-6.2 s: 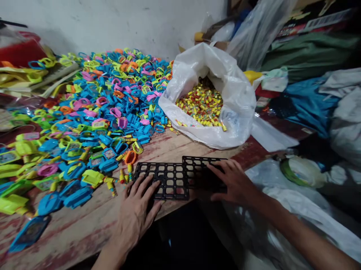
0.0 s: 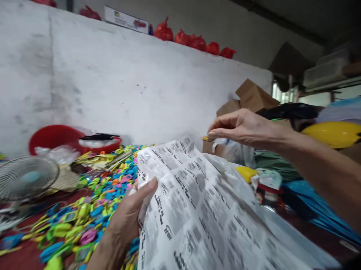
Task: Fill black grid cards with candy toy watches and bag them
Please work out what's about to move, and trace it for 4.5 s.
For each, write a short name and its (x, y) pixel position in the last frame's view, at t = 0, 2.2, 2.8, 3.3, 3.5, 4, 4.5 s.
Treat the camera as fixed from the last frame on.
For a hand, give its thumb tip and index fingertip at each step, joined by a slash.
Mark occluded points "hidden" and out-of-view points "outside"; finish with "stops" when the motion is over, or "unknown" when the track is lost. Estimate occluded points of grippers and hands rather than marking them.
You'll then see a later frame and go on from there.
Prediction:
sheet of labels with yellow backing: (203, 210) (195, 265) outside outside outside outside outside
left hand: (158, 183)/(160, 172) (171, 252)/(161, 234) outside outside outside outside outside
right hand: (207, 132)/(208, 130) outside/(182, 255) outside outside outside outside outside

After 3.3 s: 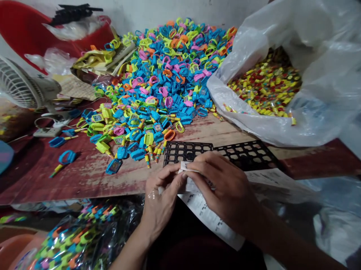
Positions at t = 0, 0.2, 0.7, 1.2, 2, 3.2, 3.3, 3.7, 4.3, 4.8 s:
black plastic grid card: (188, 154) (188, 154) (188, 154) (188, 154) (188, 154) (188, 154) (188, 154) (188, 154) (171, 158) (169, 161)
sheet of labels with yellow backing: (220, 204) (223, 209) (226, 214) (226, 212) (224, 211) (223, 213) (226, 229) (213, 219) (197, 219) (197, 219)
white printed label: hidden hidden hidden hidden (197, 194) (211, 162) (210, 162) (208, 160) (179, 163) (174, 158)
left hand: (185, 172)/(185, 168) (187, 178)/(191, 175) (193, 181)/(198, 178) (192, 182)/(193, 176) (195, 183)/(195, 177) (189, 215)/(187, 222) (181, 219)/(181, 225) (167, 191)/(170, 192) (171, 179)/(173, 172) (163, 178)/(167, 171)
right hand: (192, 171)/(187, 176) (193, 175)/(191, 177) (197, 167)/(202, 181) (195, 178)/(192, 178) (202, 178)/(194, 180) (222, 156)/(221, 165) unknown

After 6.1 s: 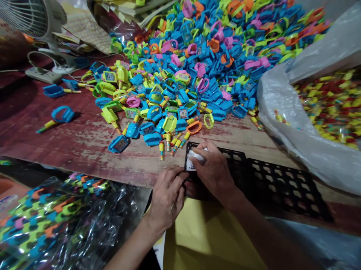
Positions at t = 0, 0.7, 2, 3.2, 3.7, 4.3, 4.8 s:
sheet of labels with yellow backing: (210, 237) (210, 237) (210, 237) (249, 260) outside outside outside
white printed label: (196, 160) (198, 161) (204, 163) (202, 157) stops
left hand: (181, 183)/(191, 175) (183, 184)/(194, 173) (193, 180)/(204, 159) (205, 269)/(193, 257) (220, 250)/(205, 248) (238, 247)/(224, 240) (220, 224)/(208, 224)
right hand: (194, 155)/(191, 157) (202, 155)/(206, 144) (201, 181)/(210, 157) outside/(338, 242) (250, 251)/(228, 239) outside/(239, 269) outside

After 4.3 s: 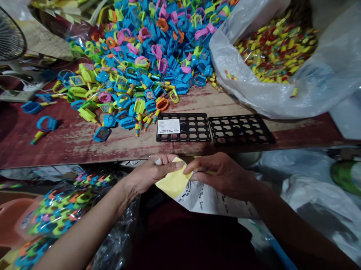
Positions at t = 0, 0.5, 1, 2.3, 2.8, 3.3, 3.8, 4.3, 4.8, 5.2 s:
sheet of labels with yellow backing: (203, 193) (200, 185) (197, 182) (192, 184) stops
white printed label: (193, 194) (189, 180) hidden (299, 123) (340, 119) (235, 125) (233, 127) (231, 127) (229, 127) (227, 127)
left hand: (184, 165)/(181, 168) (176, 159)/(175, 166) (165, 164)/(163, 168) (228, 153)/(236, 150) (220, 115)/(222, 111) (203, 126)/(208, 119) (216, 145)/(224, 137) (210, 143)/(219, 137) (206, 142)/(217, 138) (207, 143)/(217, 139)
right hand: (192, 174)/(183, 174) (196, 177)/(189, 184) unknown

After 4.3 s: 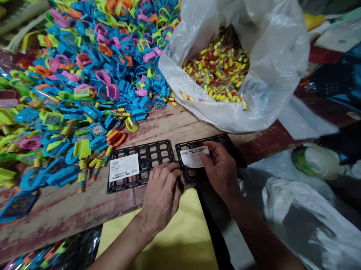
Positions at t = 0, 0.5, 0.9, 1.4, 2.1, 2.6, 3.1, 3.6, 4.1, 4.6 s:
left hand: (175, 182)/(183, 174) (171, 181)/(181, 175) (173, 181)/(182, 176) (171, 181)/(182, 177) (177, 180)/(186, 164) (185, 183)/(191, 163) (186, 188)/(193, 169) (178, 184)/(185, 168) (189, 186)/(192, 159) (182, 191)/(182, 160)
right hand: (200, 153)/(203, 145) (199, 153)/(201, 145) (198, 152)/(200, 145) (197, 152)/(199, 145) (197, 153)/(198, 144) (202, 157)/(209, 138) (189, 176)/(197, 151) (191, 174)/(197, 151) (188, 175)/(193, 150) (209, 171)/(215, 146)

